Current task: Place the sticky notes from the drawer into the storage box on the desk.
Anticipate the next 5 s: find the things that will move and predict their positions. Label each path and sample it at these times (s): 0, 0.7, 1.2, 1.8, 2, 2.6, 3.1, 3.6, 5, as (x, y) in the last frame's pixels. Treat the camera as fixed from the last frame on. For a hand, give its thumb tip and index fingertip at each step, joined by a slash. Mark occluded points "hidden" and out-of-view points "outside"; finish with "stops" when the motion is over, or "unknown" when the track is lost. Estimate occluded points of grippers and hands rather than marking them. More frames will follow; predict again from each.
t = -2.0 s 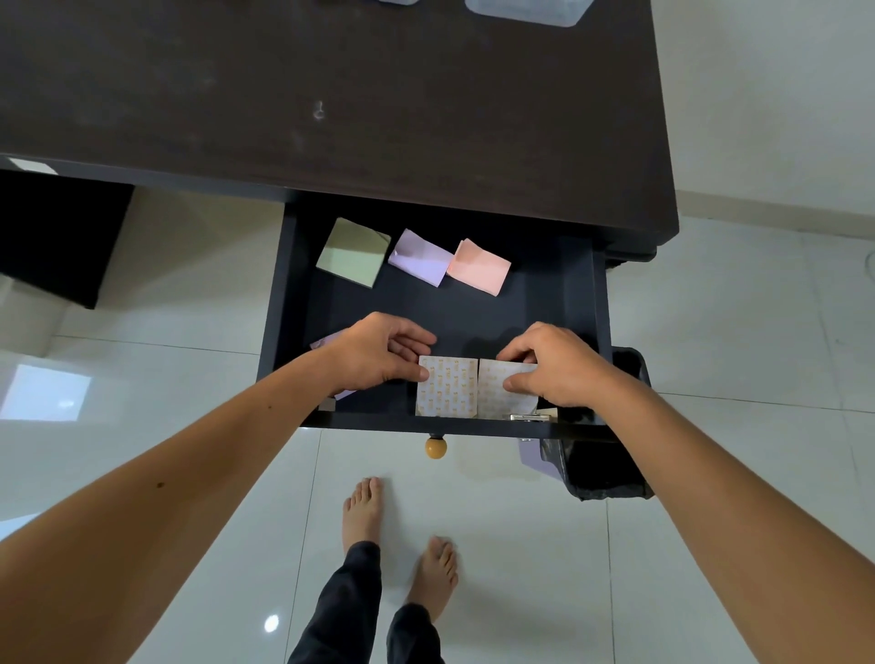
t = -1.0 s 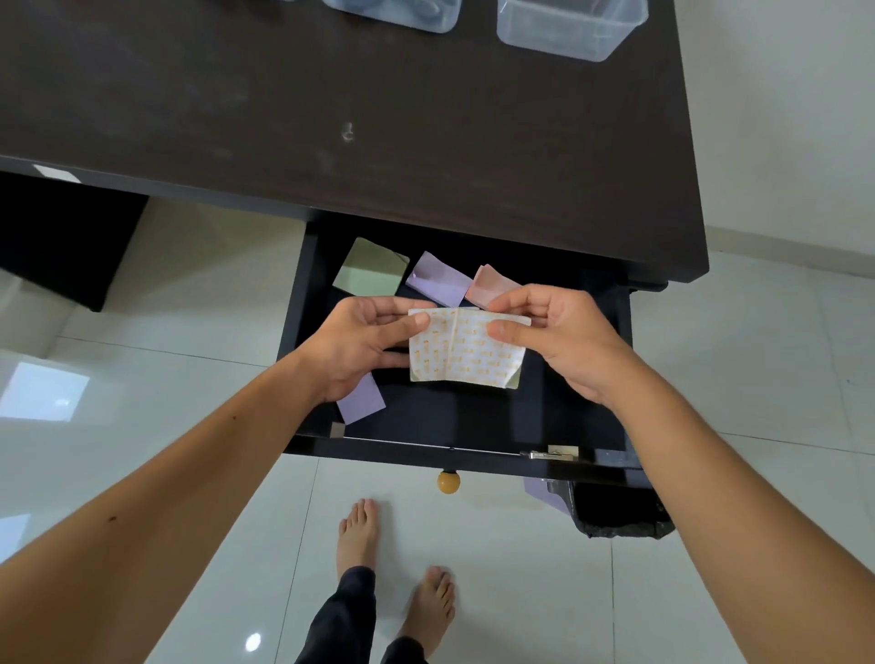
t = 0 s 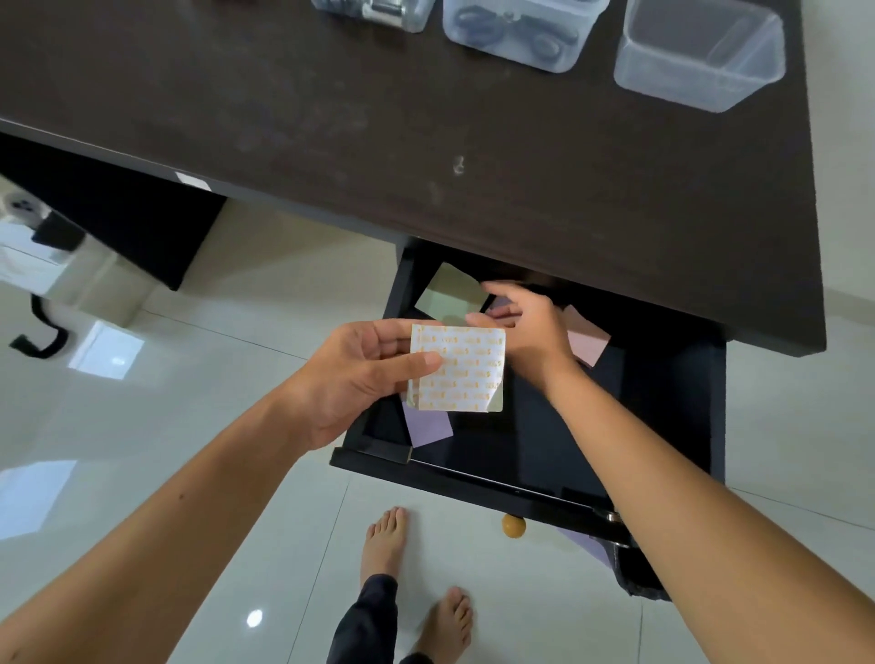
white patterned sticky note pad: (459, 368) (446, 385) (447, 399) (505, 397) (522, 394) hidden hidden hidden hidden
green sticky note pad: (451, 296) (446, 320) (459, 324) (618, 354) (597, 373) (528, 391) (508, 385) (497, 391) (504, 384)
pink sticky note pad: (585, 337) (585, 337) (585, 337) (585, 337) (585, 337) (585, 337) (582, 336) (553, 332) (535, 348)
purple sticky note pad: (514, 319) (514, 319) (514, 319) (514, 319) (514, 319) (514, 319) (514, 319) (514, 319) (510, 366)
left hand: (431, 361)/(441, 337) (416, 379)/(428, 350) (417, 392)/(430, 362) (480, 388)/(490, 361) (504, 383)/(513, 363) (518, 394)/(515, 355) (497, 388)/(496, 359) (487, 391)/(493, 361) (494, 377)/(493, 343)
right hand: (466, 316)/(481, 286) (455, 339)/(473, 299) (470, 335)/(479, 315) (637, 352)/(646, 324) (616, 369)/(623, 336) (549, 376)/(559, 351) (579, 361)/(602, 324) (561, 337)/(564, 310) (553, 353)/(548, 341)

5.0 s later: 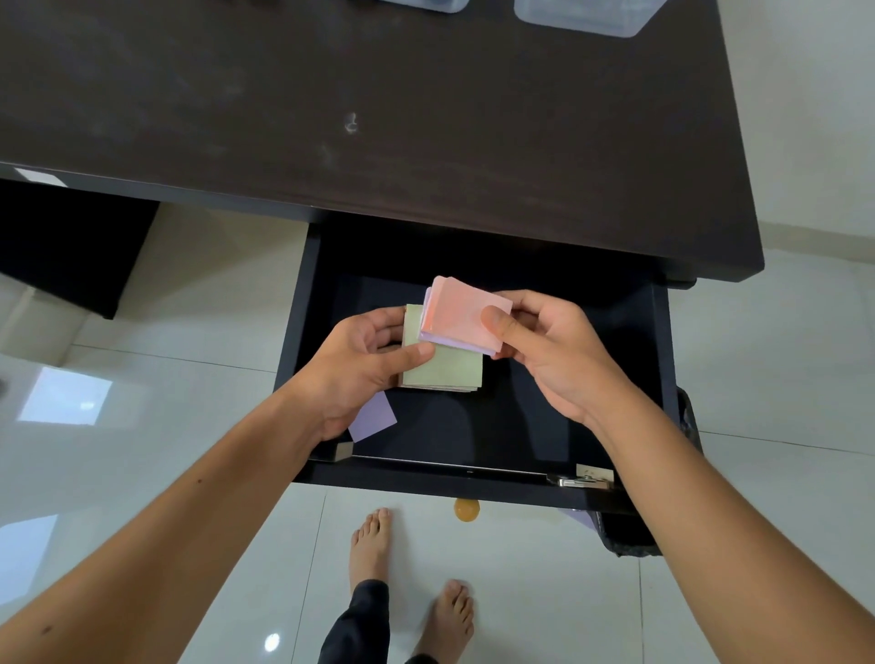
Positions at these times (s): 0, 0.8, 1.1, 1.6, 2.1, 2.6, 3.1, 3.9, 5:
green sticky note pad: (443, 359) (442, 366) (434, 361) (398, 333) (380, 329) (394, 332) (426, 334) (410, 320) outside
pink sticky note pad: (465, 314) (446, 324) (435, 319) (381, 283) (352, 280) (375, 281) (381, 278) hidden hidden
purple sticky note pad: (370, 413) (370, 413) (370, 413) (370, 413) (388, 405) (512, 292) (445, 274) (413, 257) outside
left hand: (428, 352)/(427, 317) (451, 335)/(432, 314) (428, 326)/(417, 302) (369, 295)/(368, 261) (342, 293)/(344, 264) (368, 295)/(359, 261) (406, 306)/(388, 263) (366, 276)/(369, 232) outside
right hand: (487, 316)/(482, 305) (459, 322)/(463, 295) (475, 312)/(474, 292) (403, 409)/(395, 357) (400, 406)/(403, 376) (538, 316)/(525, 293) (474, 291)/(487, 272) (438, 276)/(430, 257) outside

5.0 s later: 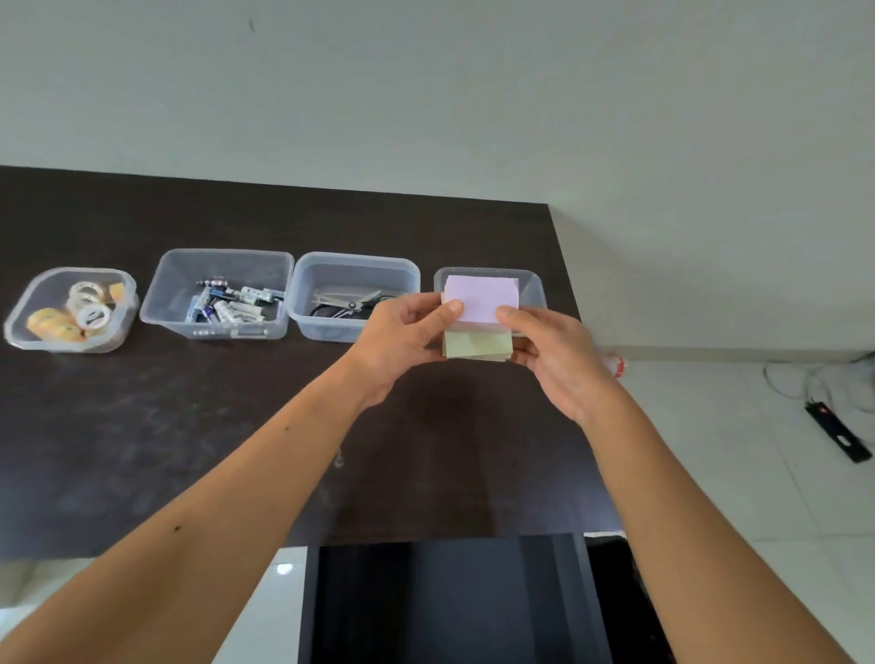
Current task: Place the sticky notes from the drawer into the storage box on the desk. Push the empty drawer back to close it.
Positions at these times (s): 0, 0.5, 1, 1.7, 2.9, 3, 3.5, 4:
green sticky note pad: (479, 342) (491, 312) (490, 322) stops
purple sticky note pad: (481, 298) (492, 278) (490, 292) stops
black desk drawer: (451, 609) (451, 609) (451, 609) (451, 609) (452, 610) (451, 611) (448, 549) (449, 541)
left hand: (458, 307)/(464, 306) (473, 277)/(485, 280) (472, 298)/(476, 292) (455, 333)/(447, 307) outside outside (395, 614)/(360, 544) (398, 563)/(362, 517)
right hand: (501, 310)/(495, 307) (507, 284)/(500, 281) (504, 293)/(502, 286) (534, 323)/(536, 300) outside outside (515, 599)/(529, 553) (510, 552)/(540, 504)

